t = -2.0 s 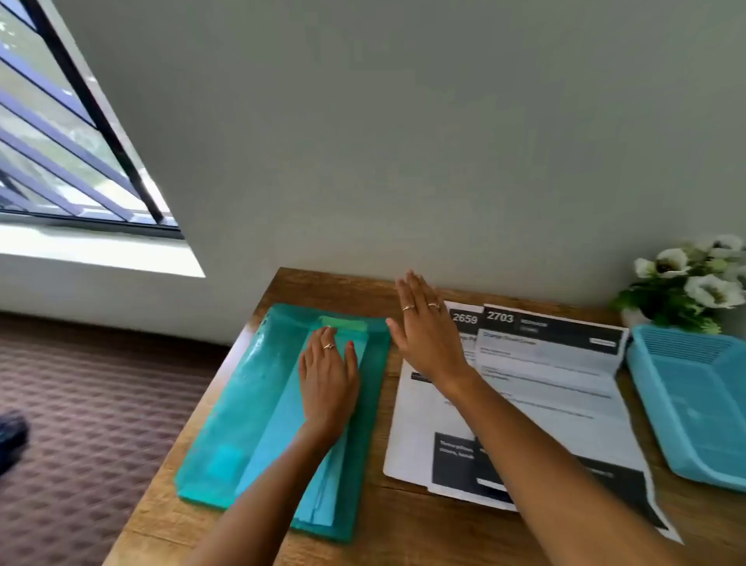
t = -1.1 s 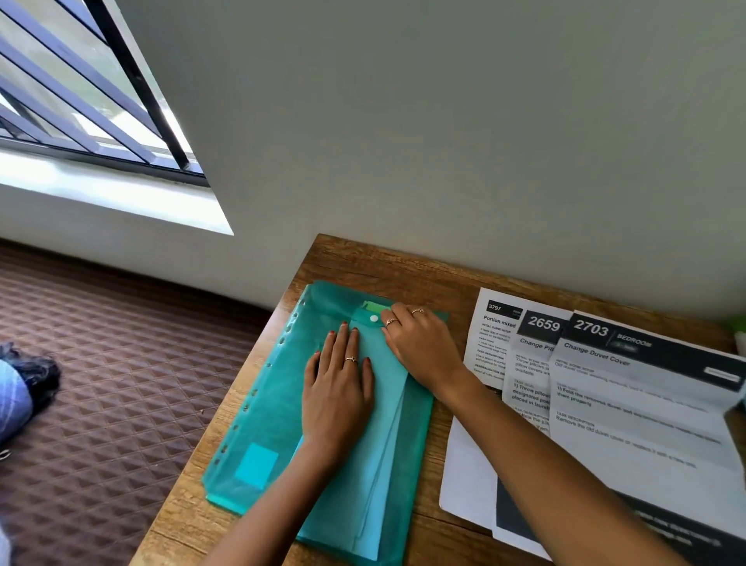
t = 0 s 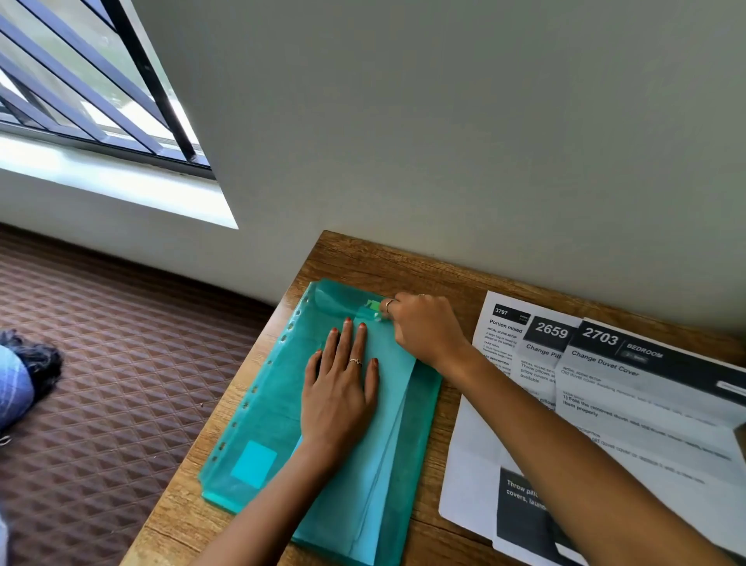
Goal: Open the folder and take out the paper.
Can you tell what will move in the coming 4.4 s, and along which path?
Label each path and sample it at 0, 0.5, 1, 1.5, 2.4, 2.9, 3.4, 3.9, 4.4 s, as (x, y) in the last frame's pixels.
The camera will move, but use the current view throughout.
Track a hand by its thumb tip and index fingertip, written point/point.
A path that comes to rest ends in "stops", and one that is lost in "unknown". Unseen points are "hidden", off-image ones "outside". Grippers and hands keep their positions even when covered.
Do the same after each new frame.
teal plastic snap folder: (326, 417) (337, 407) (335, 408) (341, 405) (338, 416) (323, 411) (332, 409) (327, 407) (327, 404)
white envelope with yellow flap: (350, 432) (350, 432) (350, 432) (350, 432) (365, 429) (358, 425) (365, 421) (370, 407) (375, 406)
white envelope with yellow flap: (381, 478) (381, 478) (381, 478) (381, 478) (380, 473) (374, 465) (385, 462) (396, 439) (401, 431)
left hand: (376, 362)/(362, 324) (387, 367)/(375, 325) (383, 365)/(370, 328) (383, 365)/(370, 334) (394, 327)/(362, 296) (372, 322)/(352, 293) (374, 321)/(344, 289) (387, 329)/(354, 293) (385, 329)/(350, 290)
right hand: (394, 307)/(379, 297) (417, 277)/(420, 263) (417, 276)/(422, 268) (422, 275)/(421, 261) (405, 318)/(411, 321) (393, 314)/(396, 298) (396, 302)/(403, 294) (414, 278)/(398, 268) (406, 271)/(397, 264)

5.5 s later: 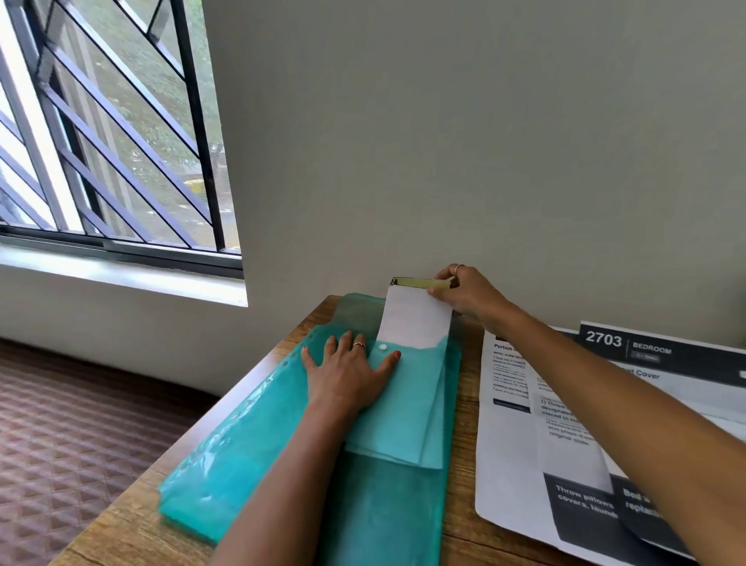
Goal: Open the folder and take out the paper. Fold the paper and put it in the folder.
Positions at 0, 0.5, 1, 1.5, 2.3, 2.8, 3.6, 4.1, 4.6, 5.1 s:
printed sheet 2703: (670, 420) (670, 420) (670, 420) (670, 420) (670, 420) (690, 459) (600, 454) (591, 463) (590, 459) (588, 444)
left hand: (395, 350)/(361, 328) (401, 348)/(376, 330) (572, 415)/(539, 385) (599, 468)/(562, 413) (597, 464)/(573, 412) (576, 431)/(567, 407) (532, 378)/(532, 378) (515, 375)/(539, 380) (511, 374)/(538, 372) (536, 390)/(533, 351)
right hand: (428, 287)/(432, 281) (553, 304)/(550, 303) (700, 444)/(703, 430) outside/(686, 475) outside/(685, 518) outside/(691, 525) (740, 432)/(683, 380) outside/(710, 381) (728, 385)/(699, 397) (720, 453)/(692, 421)

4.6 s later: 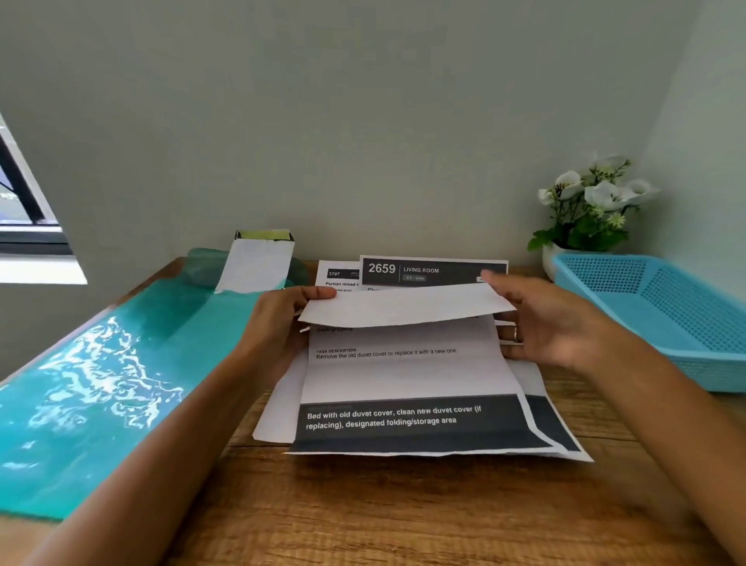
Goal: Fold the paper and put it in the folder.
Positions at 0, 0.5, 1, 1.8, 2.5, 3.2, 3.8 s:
printed sheet 2703: (414, 364) (414, 352) (419, 317) (415, 344) (421, 366) (427, 353) (425, 388)
left hand: (316, 300)/(337, 293) (340, 310)/(340, 276) (347, 306)/(343, 285) (347, 326)/(350, 317) (400, 363)/(399, 327) (396, 377)/(387, 287) (403, 429)/(420, 386)
right hand: (475, 279)/(468, 294) (473, 334)/(463, 314) (481, 318)/(477, 299) (512, 316)/(481, 300) (395, 369)/(395, 329) (452, 381)/(436, 295) (491, 394)/(438, 373)

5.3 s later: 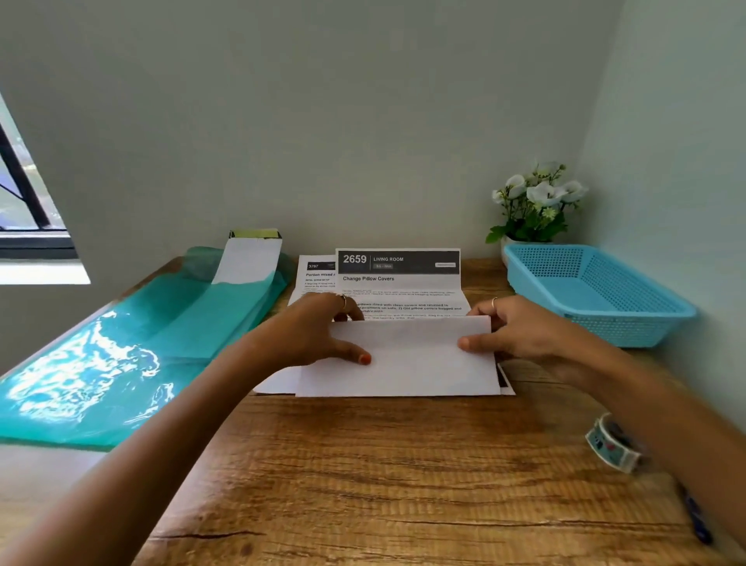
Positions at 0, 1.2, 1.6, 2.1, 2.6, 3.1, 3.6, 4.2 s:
printed sheet 2703: (402, 356) (333, 285) (355, 256) (363, 273) (363, 276) (361, 276) (269, 185) (233, 211)
white envelope with yellow flap: (231, 294) (231, 294) (231, 294) (230, 293) (219, 301) (223, 301) (221, 293) (203, 289)
left hand: (374, 356)/(369, 315) (271, 310)/(272, 288) (244, 271)/(211, 266) (287, 261)/(227, 240) (273, 254)/(219, 246) (254, 254)/(253, 263) (251, 246)/(255, 253) (257, 259)/(245, 244)
right hand: (456, 347)/(453, 327) (376, 300)/(370, 280) (386, 278)/(393, 261) (396, 290)/(400, 271) (395, 290)/(397, 270) (396, 285)/(417, 248) (294, 218)/(284, 204) (249, 229)/(247, 231)

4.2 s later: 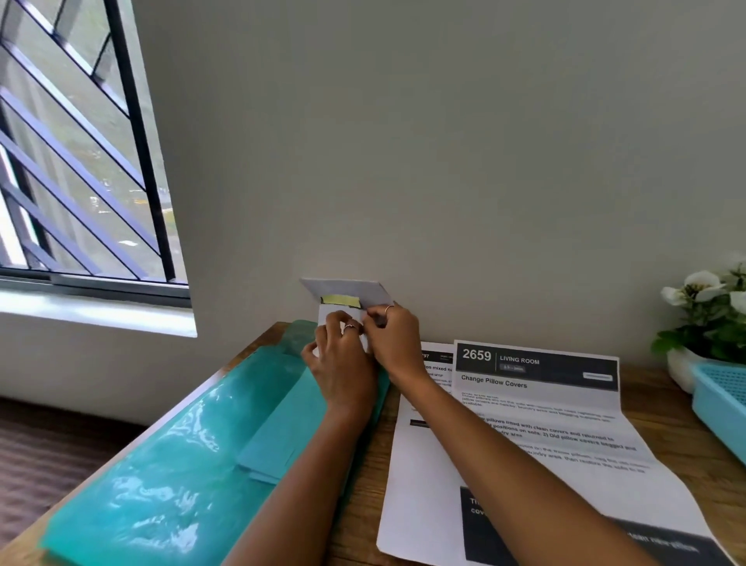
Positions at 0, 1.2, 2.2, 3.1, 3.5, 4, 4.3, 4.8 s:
printed sheet 2703: (350, 291) (516, 180) (730, 362) outside outside outside outside (731, 543)
white envelope with yellow flap: (312, 379) (442, 278) outside outside outside outside outside outside
left hand: (367, 344)/(356, 325) (362, 379)/(302, 361) (533, 497)/(544, 358) outside/(529, 485) outside/(599, 481) outside/(583, 481) outside/(588, 477) outside/(608, 467)
right hand: (364, 312)/(360, 313) (517, 216)/(510, 211) outside outside outside outside outside outside

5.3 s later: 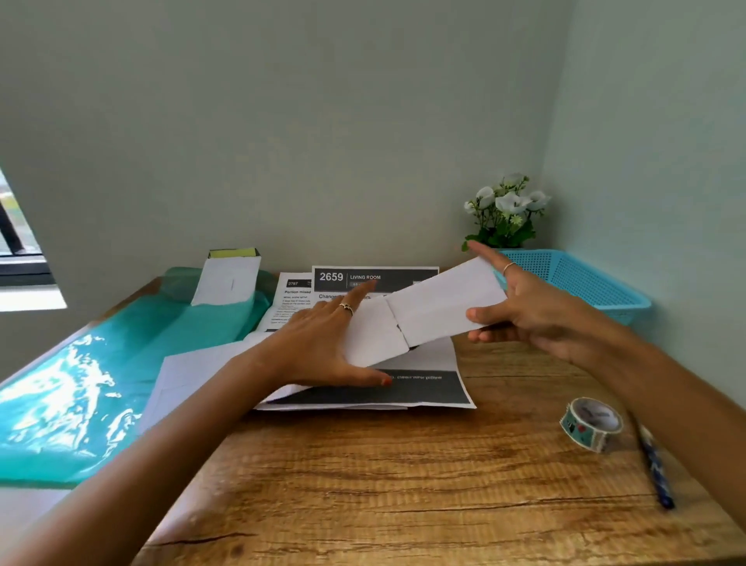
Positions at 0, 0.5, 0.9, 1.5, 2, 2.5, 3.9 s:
printed sheet 2703: (431, 308) (471, 279) (475, 266) hidden hidden hidden hidden
white envelope with yellow flap: (280, 362) (329, 331) (336, 316) (356, 300) (361, 313) (408, 370) (436, 351)
left hand: (390, 379)/(379, 279) (441, 343)/(430, 241) (443, 328)/(426, 233) (464, 311)/(438, 235) (476, 324)/(450, 217) (444, 238)/(457, 231) (357, 262)/(367, 249)
right hand: (463, 319)/(458, 244) (459, 271)/(452, 269) (488, 265)/(481, 257) (470, 253)/(449, 275) (464, 282)/(460, 264) (467, 257)/(468, 241) (448, 337)/(446, 308)

